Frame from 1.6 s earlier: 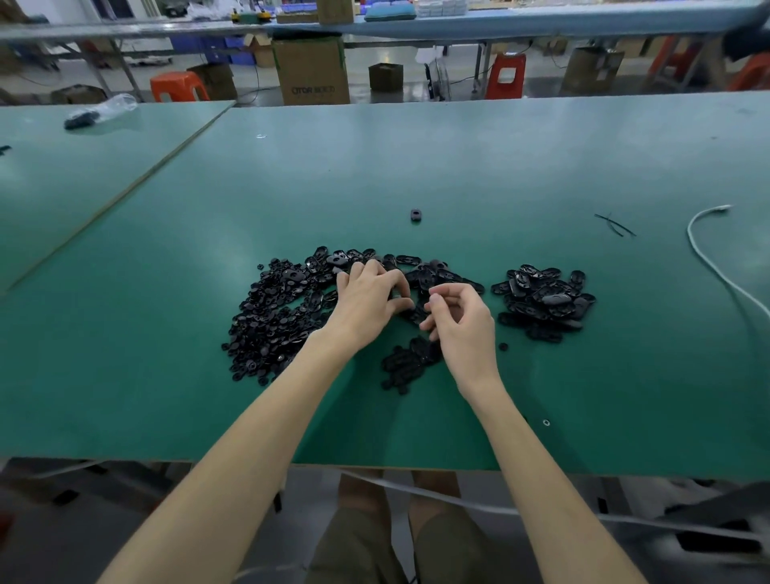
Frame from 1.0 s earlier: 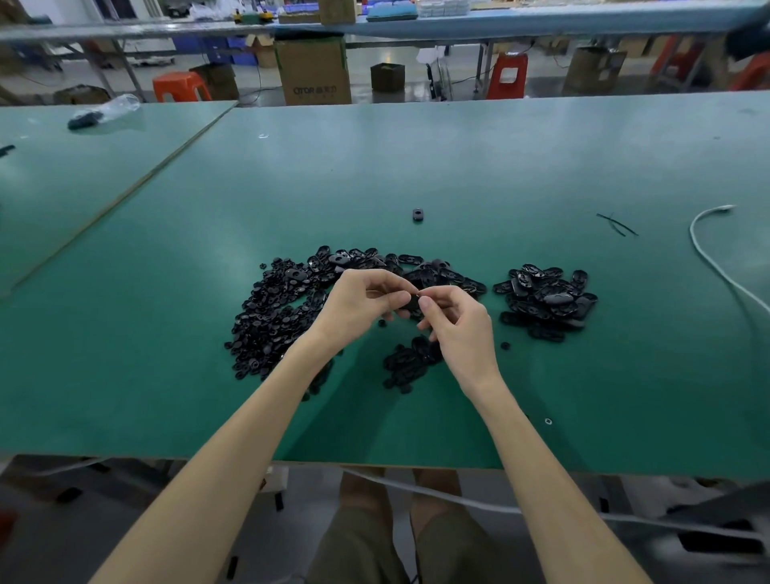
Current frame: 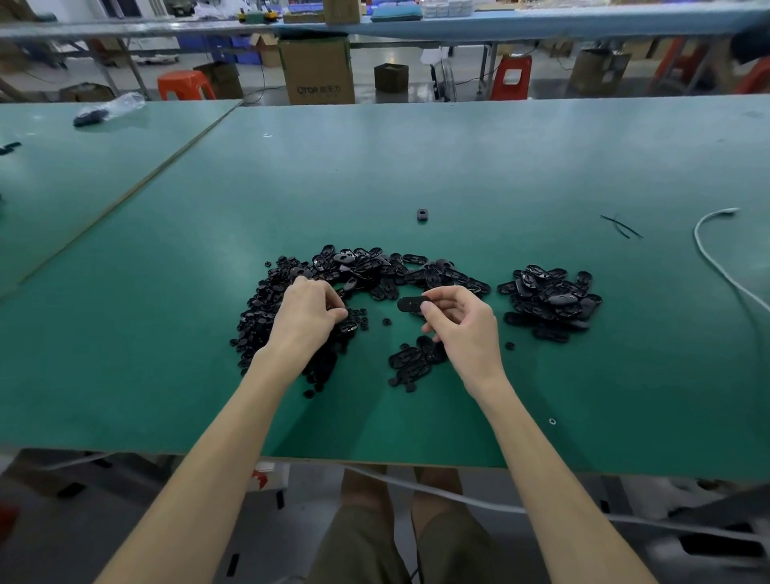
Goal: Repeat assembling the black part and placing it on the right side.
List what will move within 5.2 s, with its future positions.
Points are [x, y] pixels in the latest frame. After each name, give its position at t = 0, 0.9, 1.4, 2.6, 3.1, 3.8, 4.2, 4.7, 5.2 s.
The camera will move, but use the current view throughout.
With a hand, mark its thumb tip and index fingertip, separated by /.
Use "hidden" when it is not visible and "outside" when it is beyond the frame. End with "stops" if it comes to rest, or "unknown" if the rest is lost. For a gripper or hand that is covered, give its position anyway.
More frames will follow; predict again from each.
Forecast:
black oval plastic part: [413, 305] [412, 306] [411, 306] [411, 307] [423, 301] [419, 295] [419, 292] [430, 285] [425, 290]
left hand: [343, 308]/[342, 309] [353, 304]/[355, 305] [346, 302]/[352, 303] [356, 300]/[352, 304] [407, 285]/[406, 290] [415, 299]/[411, 294] [414, 298]/[411, 295] [406, 291]/[400, 288] [415, 299]/[410, 287]
right hand: [425, 307]/[425, 301] [424, 308]/[424, 302] [424, 309]/[424, 303] [424, 308]/[424, 303] [435, 303]/[435, 293] [418, 310]/[431, 303] [420, 308]/[429, 288] [437, 299]/[440, 271] [424, 304]/[431, 295]

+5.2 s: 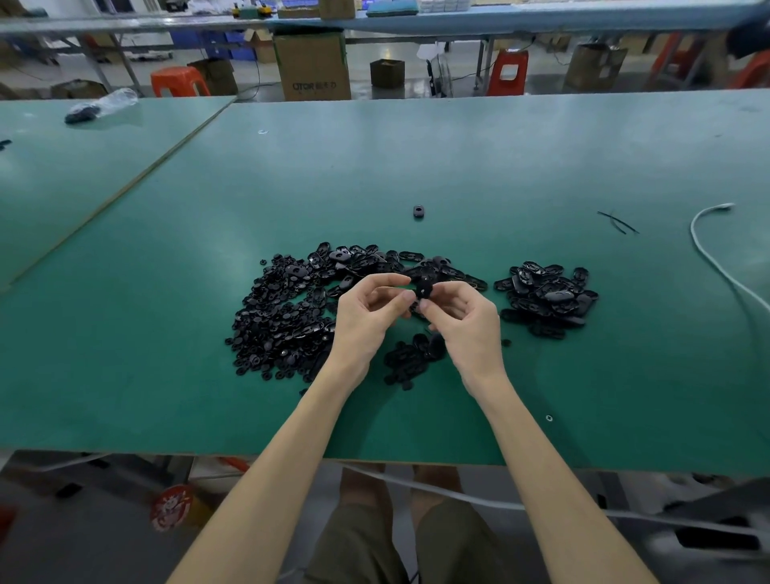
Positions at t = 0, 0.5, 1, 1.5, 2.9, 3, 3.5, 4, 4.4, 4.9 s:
black oval plastic part: [421, 288] [422, 293] [417, 292] [414, 290] [399, 296] [399, 296] [411, 298] [417, 297] [415, 299] [418, 293]
left hand: [411, 297]/[406, 285] [413, 297]/[412, 290] [411, 297]/[406, 287] [410, 292]/[404, 281] [394, 284]/[404, 280] [395, 286]/[406, 282] [395, 282]/[412, 286] [414, 299]/[417, 285] [409, 305]/[414, 289] [415, 301]/[416, 285]
right hand: [420, 301]/[427, 293] [436, 288]/[428, 293] [426, 293]/[422, 292] [424, 292]/[421, 291] [408, 302]/[416, 315] [415, 295]/[419, 309] [429, 291]/[425, 301] [426, 291]/[426, 303] [422, 296]/[425, 307] [429, 289]/[429, 302]

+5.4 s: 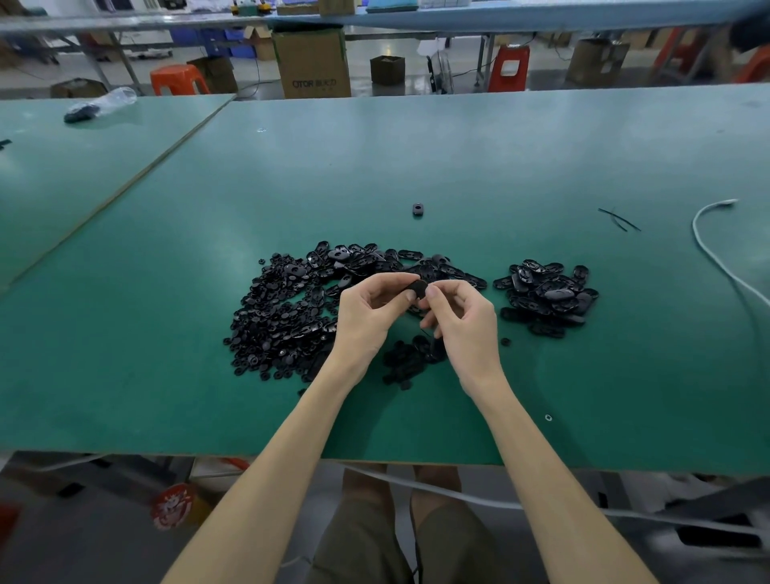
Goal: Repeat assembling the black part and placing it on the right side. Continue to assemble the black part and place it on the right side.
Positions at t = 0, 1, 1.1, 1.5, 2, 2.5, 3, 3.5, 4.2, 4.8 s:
black oval plastic part: [419, 289] [567, 317] stops
black oval plastic part: hidden hidden hidden [363, 276] [413, 299] [417, 297] stops
left hand: [411, 296]/[414, 282] [351, 279]/[337, 270] [350, 282]/[335, 274] [359, 280]/[361, 278] [400, 302]/[406, 283] [360, 312]/[366, 306] [391, 288]/[388, 287] [402, 294]/[397, 289] [399, 292]/[401, 286] [407, 299]/[403, 284]

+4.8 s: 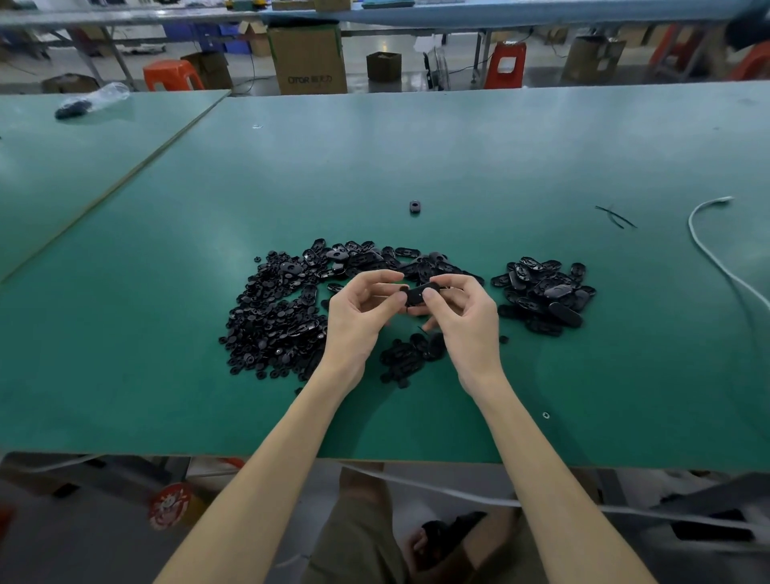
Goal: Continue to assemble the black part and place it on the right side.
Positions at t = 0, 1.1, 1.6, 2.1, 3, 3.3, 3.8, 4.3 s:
left hand: [404, 297]/[401, 282] [413, 304]/[411, 288] [407, 299]/[404, 284] [408, 297]/[406, 287] [407, 299]/[406, 287] [409, 302]/[405, 294] stops
right hand: [428, 290]/[432, 284] [423, 294]/[419, 298] [429, 288]/[425, 294] [425, 291]/[421, 296] [422, 293]/[428, 282] [415, 299]/[419, 286] [418, 300]/[418, 287] [412, 302]/[413, 287]

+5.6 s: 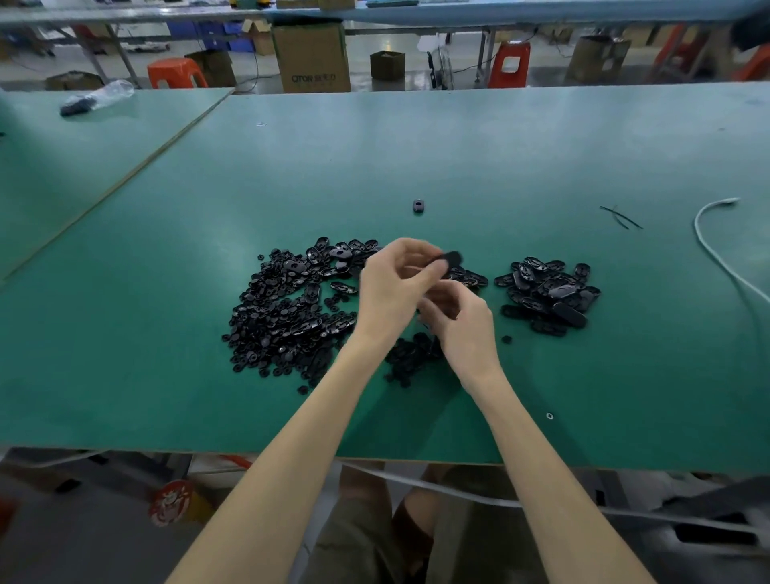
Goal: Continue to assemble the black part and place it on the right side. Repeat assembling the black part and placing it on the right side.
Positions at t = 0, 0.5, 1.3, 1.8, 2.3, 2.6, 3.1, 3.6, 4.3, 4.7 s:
black oval plastic part: [446, 260] [545, 282] stops
black oval plastic part: hidden hidden [380, 284] [416, 282] [417, 284] [416, 285] [417, 285] [419, 284] [418, 287] [438, 280]
left hand: [439, 270]/[436, 260] [493, 253]/[502, 234] [377, 286]/[373, 283] [404, 294]/[418, 279] [375, 319]/[365, 311] [375, 294]/[368, 292] [401, 279]/[393, 273] [402, 288]/[398, 277] [409, 294]/[403, 285] [417, 305]/[409, 299]
right hand: [421, 300]/[418, 292] [429, 314]/[431, 317] [422, 303]/[416, 296] [430, 286]/[422, 284] [425, 295]/[422, 284] [425, 297]/[421, 285] [425, 297]/[423, 285] [427, 296]/[424, 283] [429, 293]/[419, 280] [450, 285]/[443, 274]

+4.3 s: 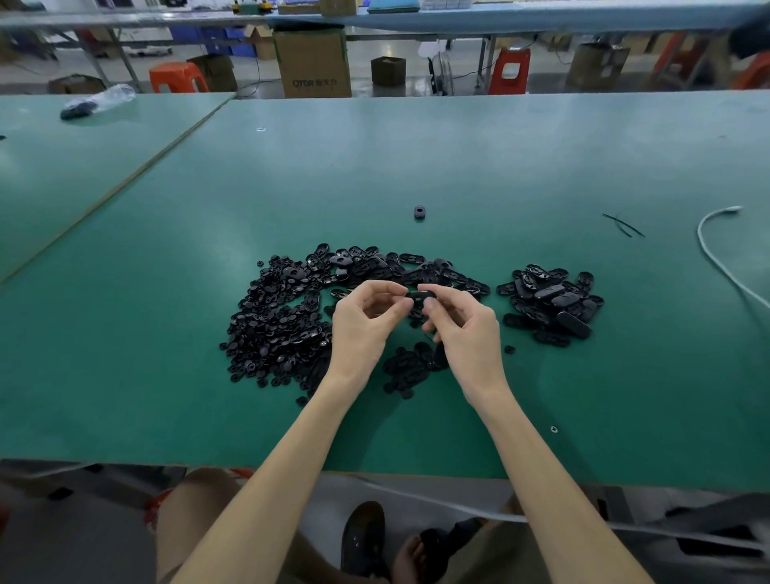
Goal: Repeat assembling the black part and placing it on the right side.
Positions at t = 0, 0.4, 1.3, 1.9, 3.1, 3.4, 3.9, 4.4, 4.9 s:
black oval plastic part: [420, 296] [440, 289] [433, 294] [426, 298] [416, 298] [414, 300] [410, 298] [407, 291] [418, 295]
left hand: [411, 302]/[405, 293] [418, 314]/[411, 308] [412, 307]/[402, 305] [411, 305]/[405, 297] [412, 306]/[404, 303] [409, 305]/[395, 301] [412, 303]/[407, 290] [409, 295]/[413, 276] [419, 304]/[417, 286]
right hand: [431, 302]/[421, 288] [452, 294]/[445, 283] [445, 298]/[435, 287] [436, 303]/[426, 291] [423, 308]/[423, 303] [422, 309]/[420, 304] [429, 302]/[423, 295] [415, 314]/[414, 314] [429, 298]/[425, 298]

